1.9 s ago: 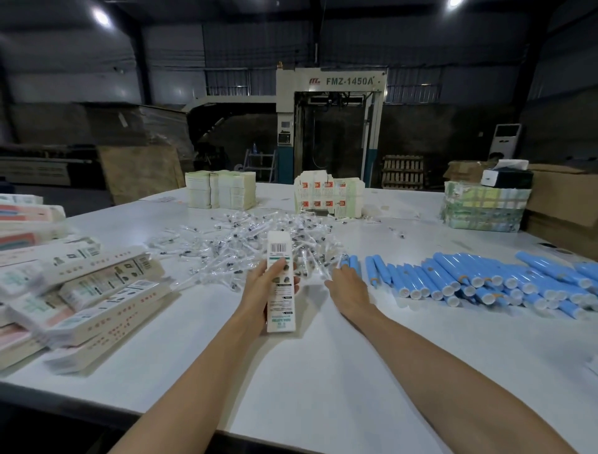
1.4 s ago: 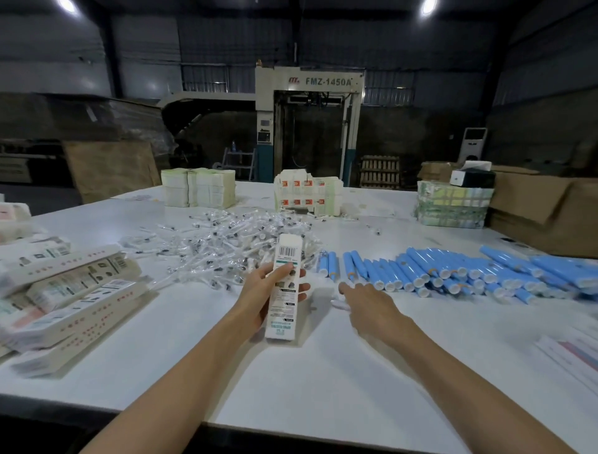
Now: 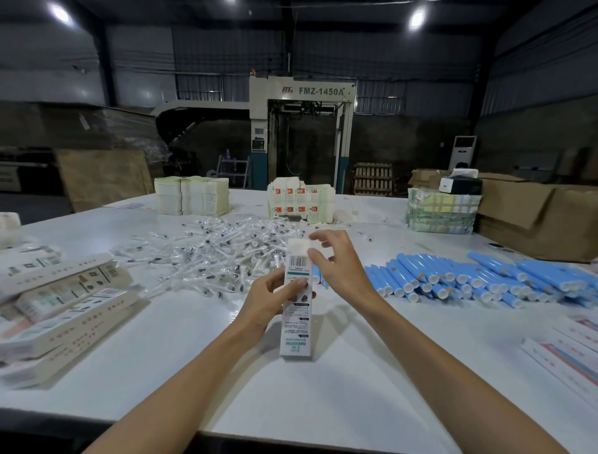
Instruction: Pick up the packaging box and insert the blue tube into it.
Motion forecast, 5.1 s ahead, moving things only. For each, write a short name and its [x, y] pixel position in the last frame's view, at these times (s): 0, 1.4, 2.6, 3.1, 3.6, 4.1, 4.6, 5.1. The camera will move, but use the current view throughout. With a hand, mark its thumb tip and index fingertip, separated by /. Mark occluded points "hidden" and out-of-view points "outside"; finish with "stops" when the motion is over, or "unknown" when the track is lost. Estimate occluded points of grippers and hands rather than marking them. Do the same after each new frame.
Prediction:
white printed packaging box: [298, 300] [333, 311] [330, 315] [327, 320] [324, 315] [325, 312] [329, 303] [362, 304]
left hand: [307, 279]/[305, 269] [337, 290]/[330, 265] [339, 299]/[327, 263] [339, 301]/[330, 267] [333, 293]/[326, 264] [332, 289]/[321, 265] [327, 280]/[314, 261] [318, 277]/[316, 254]
right hand: [310, 248]/[308, 240] [345, 264]/[339, 261] [338, 272]/[334, 273] [337, 278]/[333, 280] [338, 270]/[333, 274] [332, 274]/[330, 272] [334, 265]/[320, 273] [346, 273]/[337, 282]

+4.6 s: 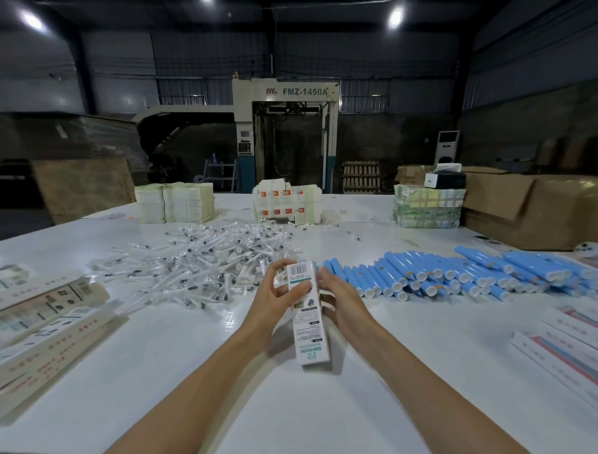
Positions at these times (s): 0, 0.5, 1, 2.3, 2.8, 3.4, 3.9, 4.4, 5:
white printed packaging box: [307, 314] [339, 312] [581, 386] [534, 374] stops
white printed packaging box: [51, 341] [51, 341] [51, 341] [51, 341] [43, 349] [66, 341] [169, 320] [302, 295] [289, 305]
left hand: [311, 285]/[297, 265] [302, 283]/[299, 258] [306, 307]/[316, 289] [222, 291]/[225, 285] [88, 329]/[58, 328] [104, 324]/[82, 318] [198, 306]/[176, 279] [292, 270]/[297, 278] [286, 281]/[289, 284]
right hand: [318, 268]/[305, 277] [330, 277]/[322, 286] [490, 341]/[512, 333] [313, 291]/[309, 307] [307, 295]/[307, 311] [307, 296]/[306, 312] [312, 293]/[312, 307] [345, 291]/[351, 283] [370, 313]/[364, 317]

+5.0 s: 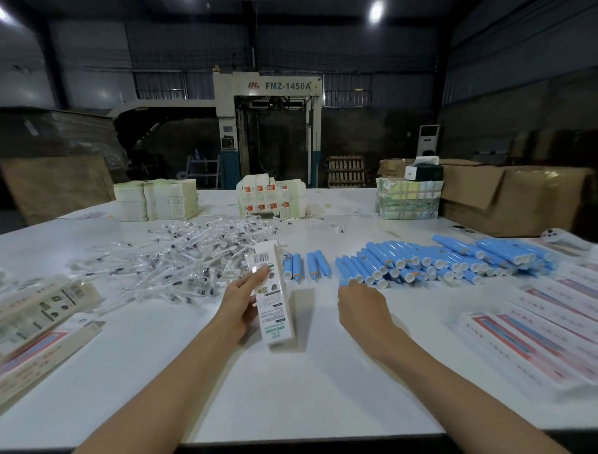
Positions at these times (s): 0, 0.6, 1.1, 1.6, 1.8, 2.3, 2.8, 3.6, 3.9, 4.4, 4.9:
white printed packaging box: [273, 294] [272, 299] [275, 305] [275, 306] [272, 306] [215, 286] [230, 285] [276, 301] [276, 302] [274, 301] [278, 298]
blue tube with white cap: [348, 276] [344, 269] [309, 224] [288, 247] hidden hidden hidden hidden hidden hidden hidden
white applicator in clear wrapper: hidden hidden hidden hidden hidden hidden hidden [298, 213] [283, 231] hidden hidden
left hand: [270, 271]/[274, 275] [282, 274]/[282, 269] [286, 275]/[287, 266] [286, 274]/[285, 268] [282, 275]/[285, 273] [207, 263]/[212, 264] [229, 261]/[235, 264] [284, 268]/[282, 261] [285, 268]/[281, 258] [282, 268]/[279, 256] [282, 268]/[261, 248]
right hand: [351, 300]/[347, 304] [342, 260]/[353, 247] [302, 221]/[323, 198] [289, 249]/[291, 251] [294, 257]/[291, 247] [292, 270]/[285, 263] [261, 272]/[258, 273] [298, 210]/[305, 196] [283, 234]/[287, 216] [283, 243]/[282, 238] [286, 264]/[289, 248]

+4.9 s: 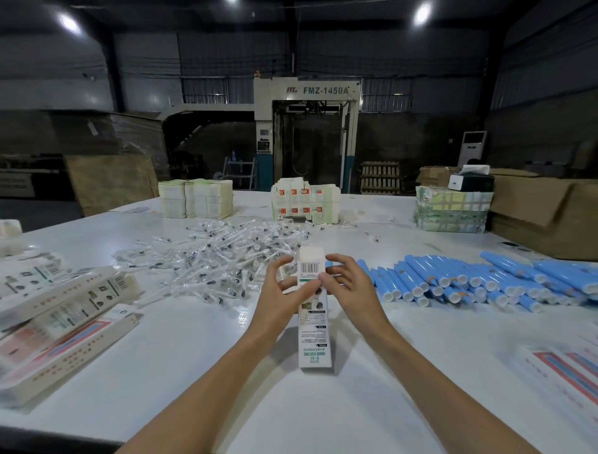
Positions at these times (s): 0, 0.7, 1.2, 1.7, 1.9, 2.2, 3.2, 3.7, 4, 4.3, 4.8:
white printed packaging box: [314, 311] [318, 318] [320, 326] [320, 319] [322, 322] [320, 323] [314, 320] [319, 317] [327, 312] [374, 307] outside
left hand: [318, 278]/[297, 255] [319, 282]/[314, 263] [329, 288]/[320, 269] [329, 285]/[320, 263] [333, 288]/[322, 263] [334, 289]/[317, 264] [324, 283]/[316, 261] [314, 279]/[304, 265] [314, 279]/[297, 265] [314, 281]/[301, 258] [318, 308]/[327, 289]
right hand: [322, 274]/[325, 257] [325, 276]/[320, 276] [340, 268]/[331, 259] [343, 253]/[331, 258] [343, 251]/[330, 260] [336, 263]/[330, 263] [325, 276]/[319, 264] [335, 266]/[326, 272] [327, 277]/[308, 287] [353, 271]/[347, 272] [538, 334]/[554, 311]

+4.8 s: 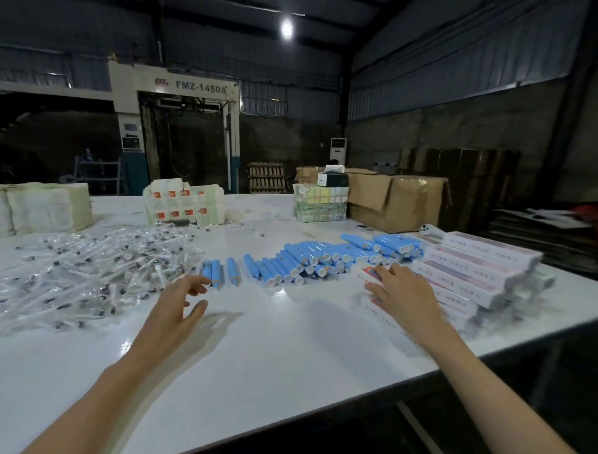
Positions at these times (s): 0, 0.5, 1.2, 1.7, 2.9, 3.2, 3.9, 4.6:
white printed packaging box: [404, 298] [416, 306] [388, 298] stops
white printed packaging box: outside outside outside outside [15, 306] [167, 282] [179, 289] [142, 284]
left hand: [203, 304]/[210, 284] [201, 308]/[211, 290] [193, 316]/[198, 313] outside [47, 299]/[25, 270] [162, 297]/[142, 276] [184, 280]/[185, 282] [167, 277]/[167, 274]
right hand: [369, 285]/[377, 268] [385, 298]/[395, 281] [202, 282]/[211, 296] [197, 302]/[209, 315] [197, 295]/[208, 310] [198, 261]/[184, 273] [239, 265]/[239, 264] [239, 266]/[242, 263]

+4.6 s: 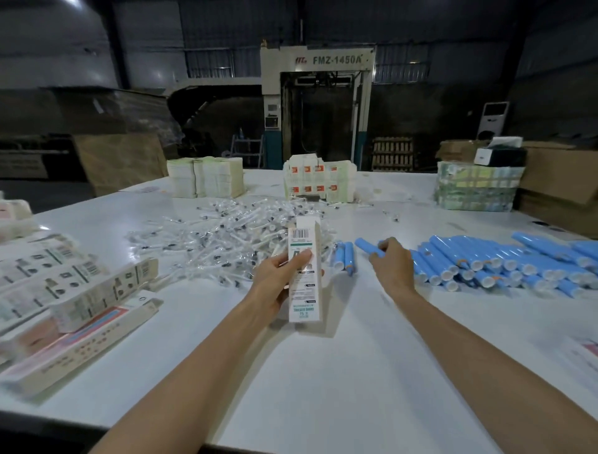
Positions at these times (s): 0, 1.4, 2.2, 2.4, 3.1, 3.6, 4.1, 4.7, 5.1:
white printed packaging box: [305, 271] [308, 301] [260, 249] [269, 254] [321, 302] [328, 309] [325, 303] [373, 303] [370, 313]
blue tube with white cap: [371, 249] [337, 236] hidden hidden hidden hidden hidden hidden hidden
white applicator in clear wrapper: hidden hidden hidden hidden [385, 194] [333, 220] hidden hidden hidden
left hand: [310, 257]/[309, 253] [328, 265]/[327, 260] [272, 239]/[263, 227] [279, 242]/[276, 232] [331, 267]/[330, 259] [338, 267]/[336, 258] [329, 265]/[327, 257] [359, 266]/[343, 231] [351, 267]/[346, 248]
right hand: [377, 255]/[380, 251] [340, 237]/[338, 228] unknown

